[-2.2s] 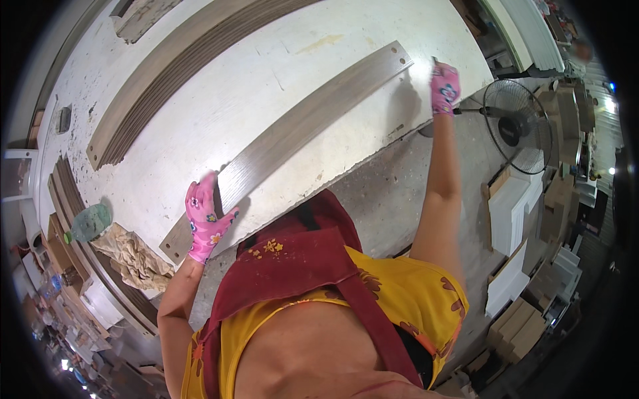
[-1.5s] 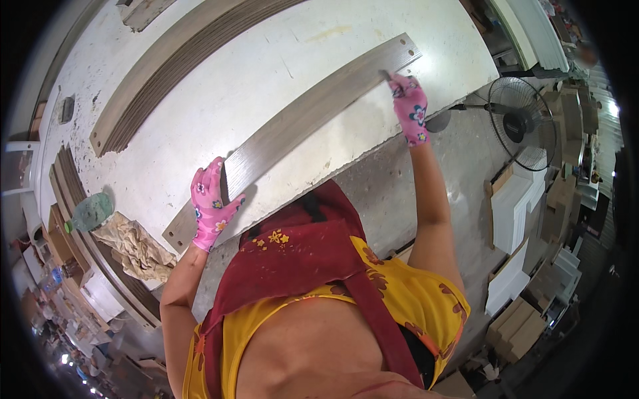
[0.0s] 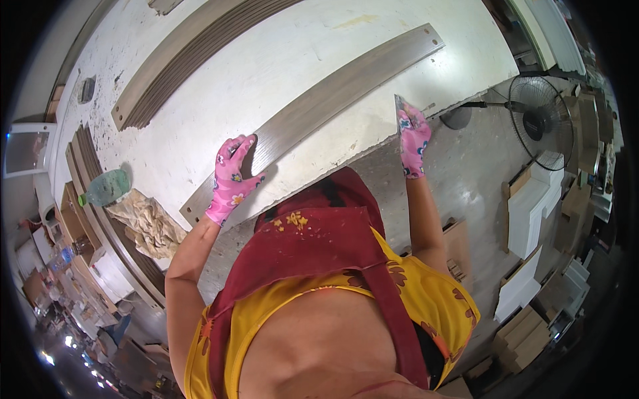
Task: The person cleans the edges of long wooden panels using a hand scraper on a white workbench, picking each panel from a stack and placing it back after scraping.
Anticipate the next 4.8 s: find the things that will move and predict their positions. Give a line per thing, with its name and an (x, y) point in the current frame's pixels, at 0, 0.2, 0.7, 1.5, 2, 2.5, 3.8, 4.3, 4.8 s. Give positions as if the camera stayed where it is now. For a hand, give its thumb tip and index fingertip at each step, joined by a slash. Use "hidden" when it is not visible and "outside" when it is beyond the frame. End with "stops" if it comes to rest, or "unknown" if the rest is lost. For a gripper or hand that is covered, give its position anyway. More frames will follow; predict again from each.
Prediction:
small metal scraper blade: (399, 106) (401, 112) (396, 115) (398, 115) (290, 111) hidden (186, 225) (428, 48) (404, 43)
long grey-brown wooden panel: (306, 114) (311, 105) (323, 118) (311, 111) (321, 95) (303, 118) (267, 143) (276, 136) (307, 112)
left hand: (261, 176)/(251, 137) (254, 173)/(245, 132) (244, 181)/(261, 159) (231, 171)/(246, 159) (252, 189)/(235, 152) (247, 182)/(233, 151) (177, 210)/(180, 197) (175, 204)/(168, 188) (246, 188)/(225, 151)
right hand: (400, 113)/(404, 105) (400, 119)/(403, 113) (396, 120)/(399, 114) (399, 119)/(402, 112) (297, 124)/(295, 114) (428, 49)/(422, 47) (194, 226)/(194, 224) (419, 44)/(415, 46) (407, 56)/(408, 52)

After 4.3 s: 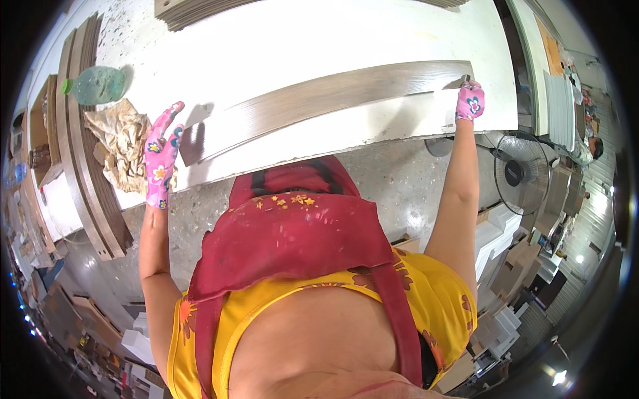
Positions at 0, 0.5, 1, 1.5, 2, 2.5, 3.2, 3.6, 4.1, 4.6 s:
small metal scraper blade: (465, 80) (445, 68) (452, 100) (449, 98) (449, 99) (448, 99) (447, 99) (449, 101) (450, 100) (313, 82)
long grey-brown wooden panel: (327, 94) (360, 86) (366, 77) (382, 96) (368, 110) (405, 107) outside outside outside outside
left hand: (180, 128)/(179, 107) (265, 137)/(262, 88) (264, 115)/(276, 68) (278, 120)/(311, 97) (286, 164)/(308, 127) (306, 170)/(335, 139) outside outside outside (290, 132)/(297, 82)
right hand: (460, 74)/(455, 74) (444, 78)/(445, 76) (452, 103)/(453, 102) (449, 102)/(451, 101) (448, 100)/(450, 101) (444, 106)/(446, 102) (448, 102)/(450, 102) (450, 105)/(452, 103) (450, 104)/(452, 102) (319, 92)/(318, 87)

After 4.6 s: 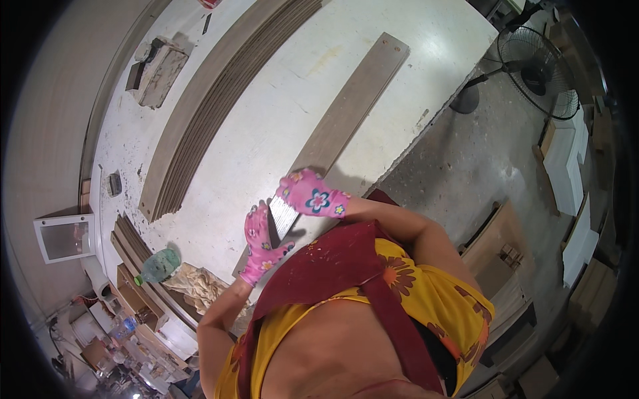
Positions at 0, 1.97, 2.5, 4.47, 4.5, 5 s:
small metal scraper blade: (283, 186) (272, 204) (253, 241) (375, 55) (367, 71) (336, 140)
long grey-brown wooden panel: (324, 148) (306, 178) (304, 183) (311, 174) stops
left hand: (292, 234)/(265, 203) (236, 270)/(238, 261) (236, 269)/(238, 258) (250, 277)/(233, 273) (251, 276)/(233, 273) (251, 271)/(231, 268)
right hand: (292, 189)/(289, 186) (274, 216)/(277, 215) (259, 251)/(259, 248) (378, 64)/(380, 61) (368, 80)/(369, 79) (343, 146)/(337, 149)

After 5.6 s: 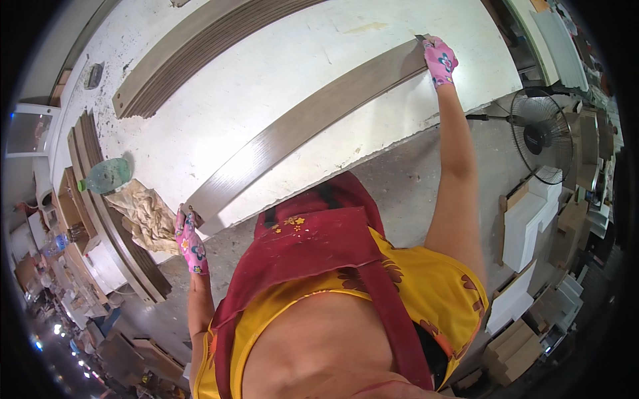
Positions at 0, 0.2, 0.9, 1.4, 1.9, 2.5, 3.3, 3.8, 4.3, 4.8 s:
small metal scraper blade: (421, 39) (451, 36) (277, 141) (459, 45) (266, 144) (233, 166) (406, 60) (435, 44) hidden hidden
long grey-brown wooden panel: (305, 120) (303, 105) (319, 114) (318, 114) (314, 118) (293, 132) (289, 134) (310, 119) (324, 115) (331, 124)
left hand: (191, 215)/(182, 206) (170, 220)/(170, 208) (225, 209)/(202, 180) (224, 209)/(204, 180) (227, 206)/(205, 177) (189, 203)/(191, 193) (180, 207)/(169, 194) (190, 218)/(187, 209) (174, 215)/(173, 206) (262, 197)/(242, 156)
right hand: (427, 40)/(427, 39) (450, 41)/(448, 38) (289, 143)/(289, 137) (460, 48)/(460, 50) (281, 135)/(278, 138) (239, 172)/(243, 167) (403, 67)/(408, 67) (438, 47)/(440, 48) (469, 66)/(463, 59) (463, 81)/(460, 71)

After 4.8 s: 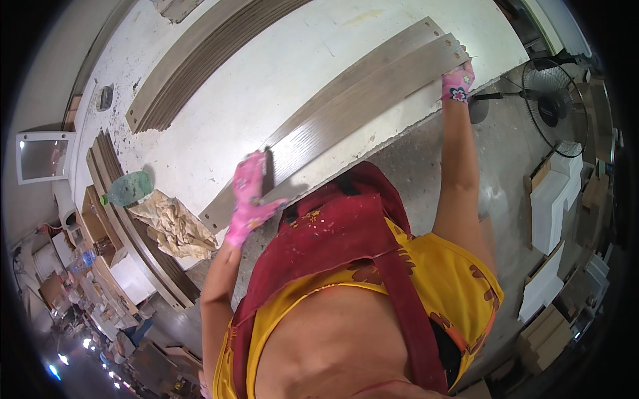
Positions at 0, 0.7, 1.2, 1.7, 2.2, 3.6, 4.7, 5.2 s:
small metal scraper blade: hidden (424, 64) (413, 47) (438, 83) (435, 78) (443, 18) (431, 23) (286, 153)
long grey-brown wooden panel: (341, 116) (284, 52) (339, 98) (282, 53) outside (208, 13) stops
long grey-brown wooden panel: (315, 104) (315, 104) (315, 104) (315, 104) (315, 104) (330, 107) (325, 112) (316, 117)
left hand: (281, 195)/(256, 157) (233, 129)/(213, 92) (254, 183)/(245, 145) (225, 151)/(205, 105) (196, 49)/(190, 13) (265, 191)/(248, 160) (266, 189)/(249, 157) (210, 187)/(199, 174)
right hand: (467, 56)/(462, 47) (422, 69)/(420, 65) (416, 50)/(417, 52) (438, 87)/(441, 84) (437, 82)/(439, 79) (448, 22)/(447, 21) (437, 27)/(438, 28) (296, 155)/(294, 153)

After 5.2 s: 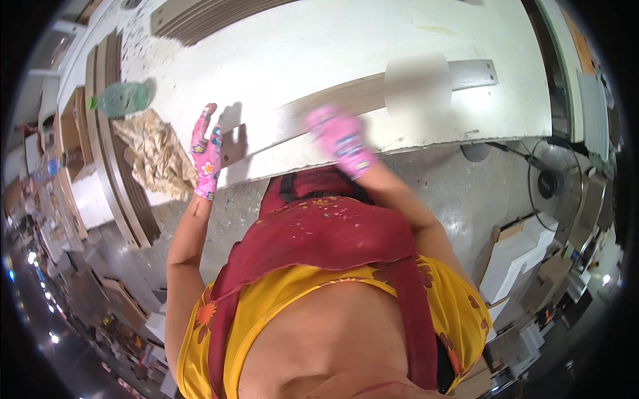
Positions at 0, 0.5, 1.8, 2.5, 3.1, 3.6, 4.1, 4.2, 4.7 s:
small metal scraper blade: (309, 119) (235, 155) (301, 115) (488, 85) (492, 65) (333, 100) (498, 71) (489, 73) (311, 115)
long grey-brown wooden panel: (354, 97) (341, 101) (354, 95) (363, 92) (351, 79) (367, 91) (370, 94) (366, 95) (359, 97)
left hand: (218, 125)/(210, 106) (207, 147)/(208, 133) (282, 148)/(261, 105) (278, 142)/(279, 101) (258, 101)/(262, 93) (264, 110)/(272, 101) (271, 111)/(274, 97) (272, 111)/(275, 97) (228, 98)/(231, 80)
right hand: (318, 125)/(316, 122) (247, 152)/(249, 150) (330, 111)/(332, 108) (493, 80)/(494, 79) (490, 69)/(489, 66) (339, 108)/(338, 105) (501, 77)/(501, 76) (491, 78)/(492, 76) (320, 121)/(319, 117)

